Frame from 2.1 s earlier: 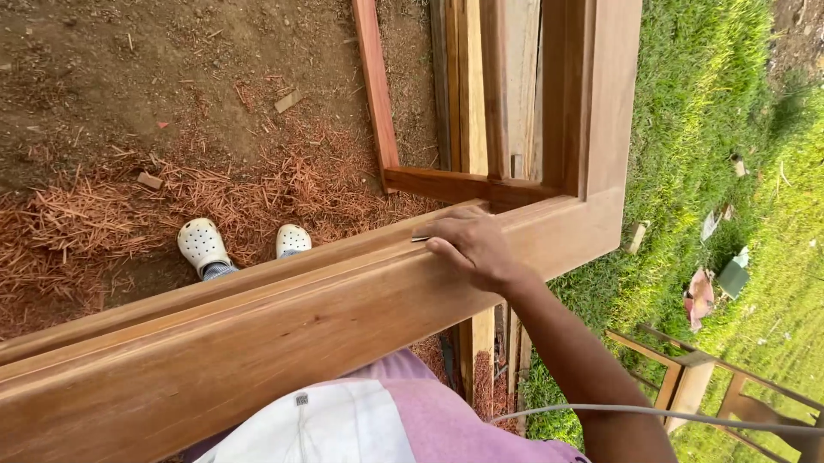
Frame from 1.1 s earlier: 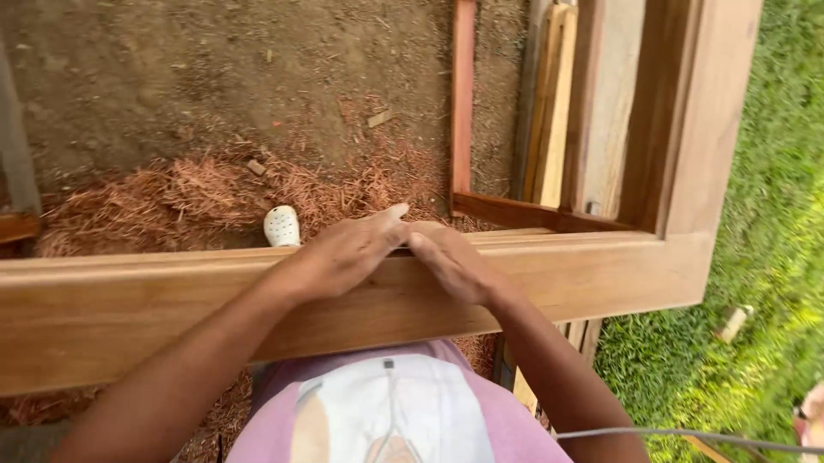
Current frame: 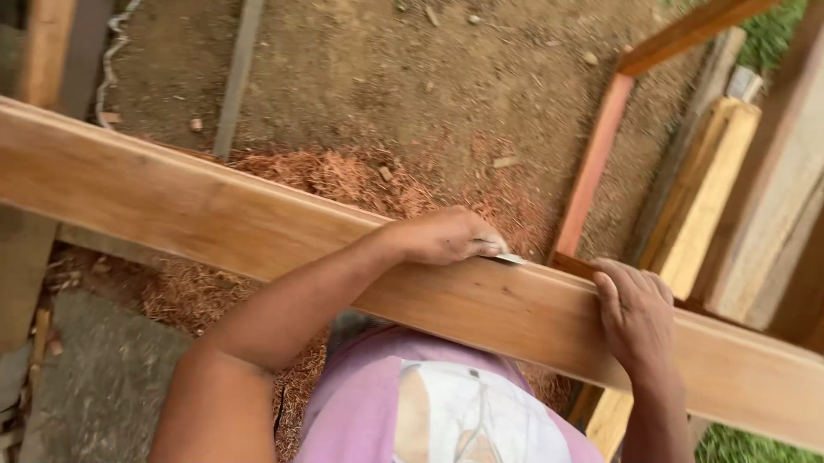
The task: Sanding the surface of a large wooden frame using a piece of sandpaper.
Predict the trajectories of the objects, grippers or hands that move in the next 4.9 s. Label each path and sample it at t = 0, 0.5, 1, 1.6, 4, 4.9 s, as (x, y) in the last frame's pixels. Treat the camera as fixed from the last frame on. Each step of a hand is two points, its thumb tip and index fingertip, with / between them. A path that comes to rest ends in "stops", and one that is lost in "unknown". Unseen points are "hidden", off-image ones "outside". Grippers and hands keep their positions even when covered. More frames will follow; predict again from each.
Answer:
folded grey sandpaper: (500, 255) (283, 193) outside outside (73, 115) (267, 176)
left hand: (490, 248)/(494, 250) (269, 185)/(283, 191) outside outside (66, 97)/(59, 113) (265, 166)/(259, 169)
right hand: (600, 276)/(597, 264) (473, 228)/(476, 228) (523, 251)/(519, 250) (551, 261)/(539, 262) unknown

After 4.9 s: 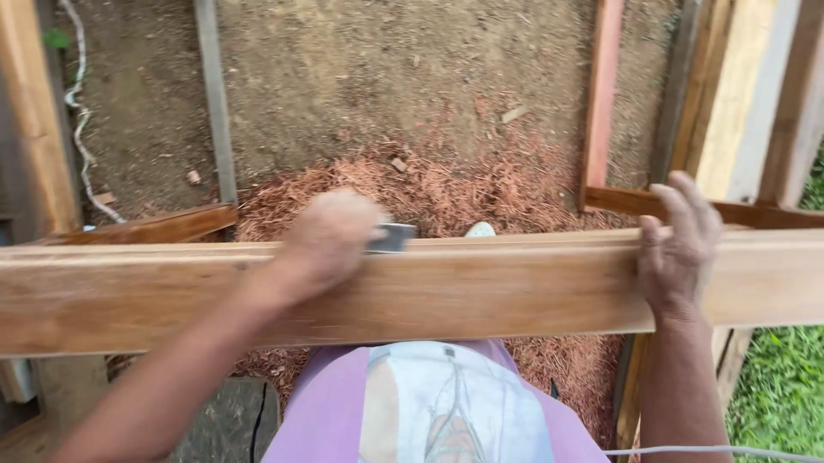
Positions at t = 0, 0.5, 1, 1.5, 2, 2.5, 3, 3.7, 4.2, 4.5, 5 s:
folded grey sandpaper: (385, 238) (559, 236) (707, 229) outside outside outside outside outside outside outside outside
left hand: (381, 229)/(373, 233) (557, 233)/(549, 227) (710, 227)/(699, 222) outside outside outside outside outside outside outside outside
right hand: (652, 217)/(659, 199) outside outside outside outside outside outside outside stops

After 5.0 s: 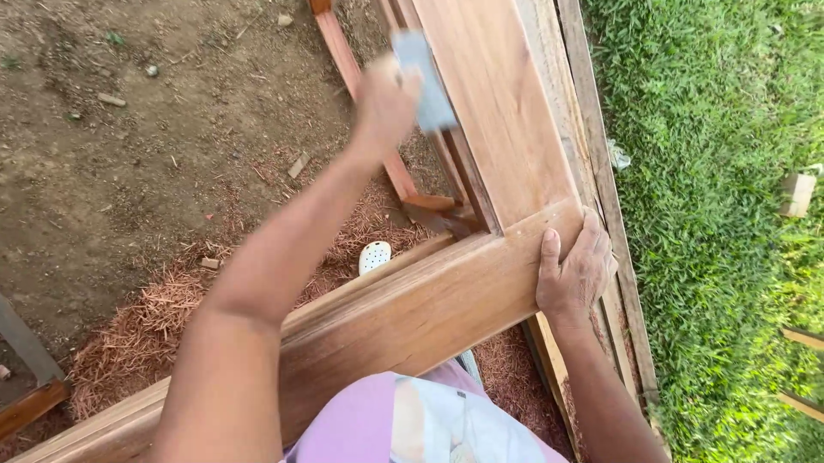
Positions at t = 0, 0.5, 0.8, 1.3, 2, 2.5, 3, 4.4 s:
folded grey sandpaper: (424, 82) (463, 182) (425, 81) (362, 209) (339, 319) (346, 337) (333, 366) outside
left hand: (416, 82)/(421, 93) (453, 174)/(445, 193) (415, 79)/(416, 96) (355, 201)/(359, 190) (336, 316)/(356, 286) (337, 341)/(351, 302) (330, 379)/(348, 344) (75, 461)/outside
right hand: (548, 233)/(590, 210) (549, 233)/(591, 210) (553, 232)/(591, 210) (626, 268)/(601, 255) (577, 221)/(595, 182) (583, 218)/(581, 193) (590, 217)/(581, 197) (566, 204)/(563, 216)

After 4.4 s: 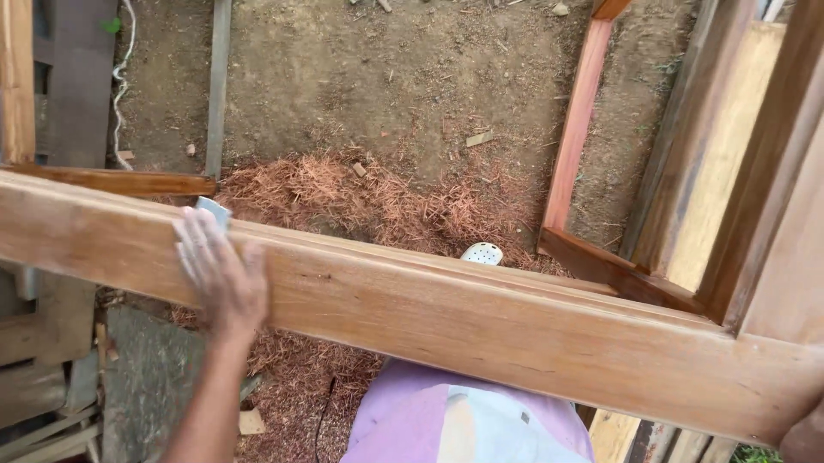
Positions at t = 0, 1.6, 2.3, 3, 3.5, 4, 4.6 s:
folded grey sandpaper: (209, 219) hidden outside outside outside outside outside
left hand: (269, 248)/(226, 208) outside outside/(820, 302) outside outside outside outside
right hand: (773, 344)/(750, 351) outside outside outside outside outside outside

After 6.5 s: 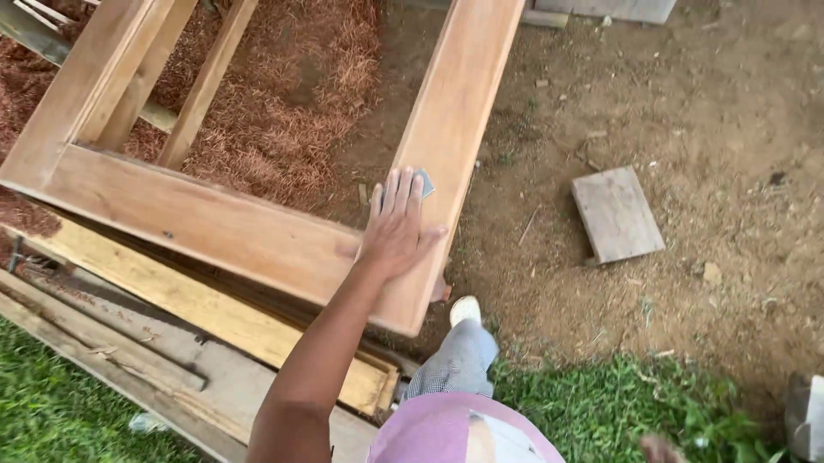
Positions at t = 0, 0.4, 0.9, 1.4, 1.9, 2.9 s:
folded grey sandpaper: (409, 188) (446, 191) (423, 185) (479, 19) outside (474, 38)
left hand: (443, 232)/(413, 178) (445, 221)/(435, 181) (360, 283)/(322, 272) (373, 301)/(357, 319) (362, 311)/(372, 325) (366, 299)/(375, 313)

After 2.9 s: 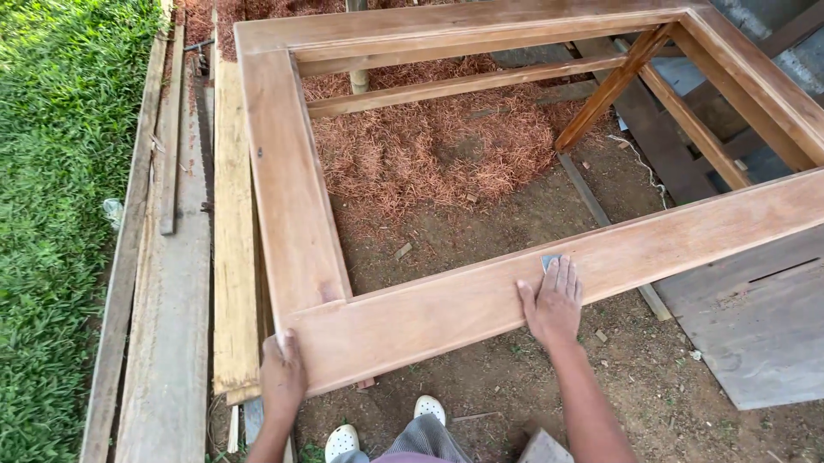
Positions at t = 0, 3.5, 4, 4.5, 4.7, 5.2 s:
folded grey sandpaper: (556, 268) (363, 305) (440, 295) (352, 349) (374, 339) (647, 256)
right hand: (520, 281)/(559, 258) (339, 346)/(357, 291) (398, 325)/(424, 284) (308, 389)/(323, 329) (326, 385)/(345, 323) (601, 248)/(625, 228)

